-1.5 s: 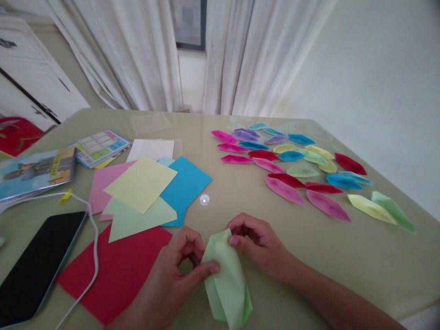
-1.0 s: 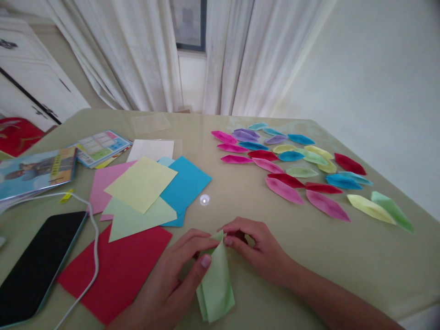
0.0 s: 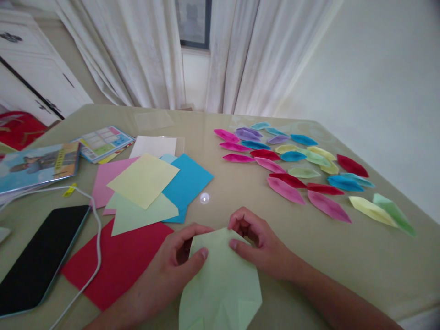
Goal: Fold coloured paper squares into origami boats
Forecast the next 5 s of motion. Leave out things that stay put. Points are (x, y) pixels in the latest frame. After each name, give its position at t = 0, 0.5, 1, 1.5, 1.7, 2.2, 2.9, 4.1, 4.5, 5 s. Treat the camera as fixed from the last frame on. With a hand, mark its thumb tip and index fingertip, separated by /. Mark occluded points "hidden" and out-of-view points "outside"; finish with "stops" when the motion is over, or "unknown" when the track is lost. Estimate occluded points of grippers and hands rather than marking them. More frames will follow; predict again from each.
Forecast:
light green origami paper: (221, 282) (224, 282) (216, 284) (216, 292) (216, 296) (214, 294) (221, 291) (205, 293) (202, 308) (204, 317)
left hand: (211, 247)/(213, 234) (213, 251)/(212, 246) (210, 244)/(209, 243) (203, 245)/(211, 247) (205, 240)/(209, 256) (208, 241)/(207, 244) (215, 246)/(216, 244) (216, 247)/(216, 243) (225, 270)/(217, 266) (227, 290)/(218, 262)
right hand: (228, 241)/(232, 234) (225, 245)/(227, 248) (225, 248)/(228, 252) (223, 248)/(222, 249) (222, 256)/(221, 253) (227, 286)/(217, 257) (230, 250)/(234, 251) (233, 271)/(217, 244) (232, 273)/(225, 268) (221, 293)/(229, 284)

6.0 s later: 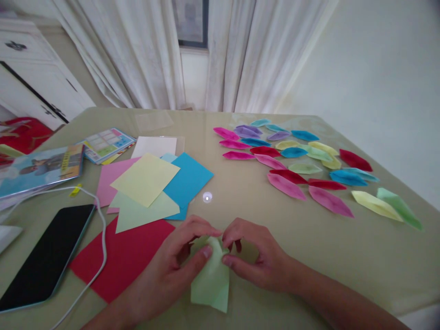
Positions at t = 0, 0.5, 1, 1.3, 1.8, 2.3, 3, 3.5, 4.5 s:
light green origami paper: (212, 275) (230, 275) (229, 277) (230, 275) (232, 280) (229, 271) (220, 275) (214, 279) (220, 278)
left hand: (209, 247)/(219, 236) (216, 253)/(216, 249) (218, 261)/(220, 255) (217, 258)/(218, 253) (215, 249)/(212, 264) (212, 248)/(209, 257) (211, 244)/(216, 235) (210, 241)/(220, 241) (215, 245)/(219, 236)
right hand: (223, 263)/(223, 251) (222, 262)/(223, 256) (221, 263)/(222, 259) (223, 260)/(223, 256) (227, 250)/(226, 253) (228, 250)/(228, 249) (227, 240)/(224, 243) (225, 253)/(222, 252) (225, 245)/(227, 244)

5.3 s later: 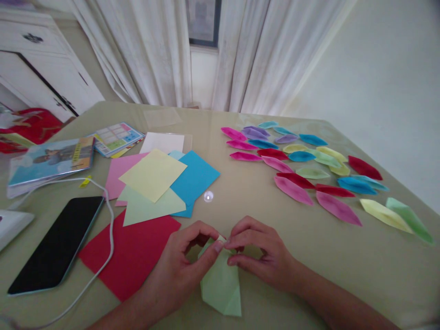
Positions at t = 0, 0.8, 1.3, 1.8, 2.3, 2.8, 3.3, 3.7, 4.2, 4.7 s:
light green origami paper: (221, 280) (220, 275) (221, 271) (223, 271) (223, 272) (225, 270) (226, 269) (226, 271) (226, 270) (231, 269)
left hand: (221, 241)/(220, 244) (218, 241)/(217, 241) (216, 241)/(217, 239) (215, 241)/(217, 235) (216, 239)/(224, 236) (217, 239)/(220, 239) (218, 239)/(217, 239) (215, 237)/(217, 234) (210, 230)/(218, 225) (216, 239)/(222, 232)
right hand: (228, 265)/(224, 250) (230, 254)/(230, 251) (231, 250)/(230, 246) (231, 247)/(229, 243) (231, 247)/(228, 243) (232, 246)/(230, 242) (232, 248)/(232, 248) (230, 246)/(232, 247) (231, 249)/(235, 240) (234, 245)/(235, 244)

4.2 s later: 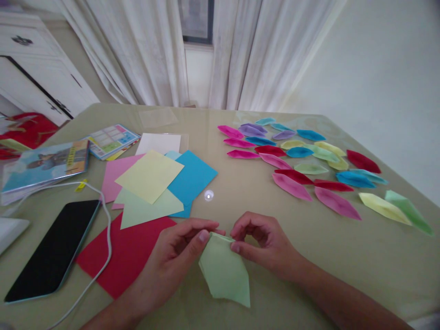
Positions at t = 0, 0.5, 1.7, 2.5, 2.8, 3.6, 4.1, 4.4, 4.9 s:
light green origami paper: (225, 270) (230, 269) (232, 263) (233, 261) (232, 265) (234, 263) (235, 266) (235, 268) (232, 270)
left hand: (208, 230)/(216, 225) (214, 238)/(220, 232) (222, 240)/(225, 247) (225, 244)/(227, 246) (222, 242)/(227, 248) (224, 245)/(235, 240) (224, 244)/(231, 243) (222, 242)/(231, 247) (225, 244)/(223, 264)
right hand: (230, 248)/(233, 239) (233, 244)/(234, 243) (235, 246)/(233, 249) (234, 241)/(232, 246) (233, 244)/(231, 245) (231, 239)/(231, 242) (230, 242)/(231, 245) (231, 245)/(233, 248) (232, 252)/(232, 253)

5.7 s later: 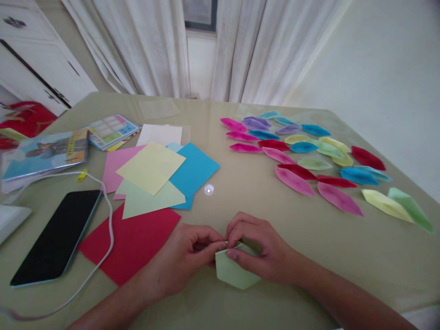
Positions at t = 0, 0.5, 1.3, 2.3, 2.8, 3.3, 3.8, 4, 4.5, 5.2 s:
left hand: (229, 244)/(227, 256) (227, 245)/(238, 246) (227, 247)/(239, 243) (230, 246)/(238, 246) (225, 240)/(233, 240) (224, 241)/(232, 240) (222, 240)/(227, 240) (223, 240)/(228, 242) (223, 243)/(229, 241) (220, 244)/(233, 239)
right hand: (227, 255)/(229, 254) (232, 246)/(235, 246) (231, 244)/(235, 246) (230, 247)/(234, 246) (228, 242)/(230, 244) (228, 241)/(232, 246) (231, 239)/(234, 248) (231, 240)/(232, 248) (230, 245)/(224, 246) (228, 249)/(225, 251)

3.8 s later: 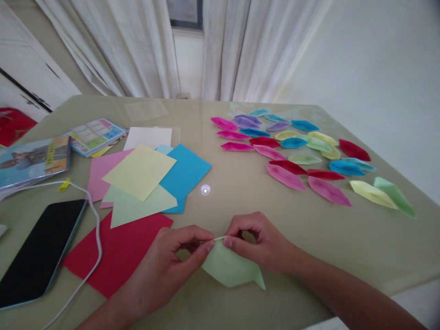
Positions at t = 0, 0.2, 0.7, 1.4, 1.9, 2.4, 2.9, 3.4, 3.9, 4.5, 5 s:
light green origami paper: (231, 265) (229, 261) (233, 269) (231, 275) (227, 265) (222, 244) (220, 222) (216, 224) (218, 229) (218, 233) (219, 217)
left hand: (215, 242)/(221, 241) (215, 242)/(221, 243) (216, 245)/(222, 242) (213, 246)/(226, 240) (211, 236)/(208, 245) (202, 219)/(210, 212) (208, 224)/(207, 209) (200, 221)/(205, 209) (212, 231)/(207, 247) (213, 240)/(210, 243) (198, 214)/(203, 206)
right hand: (224, 241)/(228, 249) (224, 241)/(226, 249) (223, 246)/(217, 248) (221, 251)/(219, 253) (223, 240)/(226, 248) (227, 221)/(229, 227) (233, 211)/(235, 215) (232, 211)/(240, 232) (231, 211)/(245, 231) (230, 213)/(229, 224) (237, 199)/(243, 197)

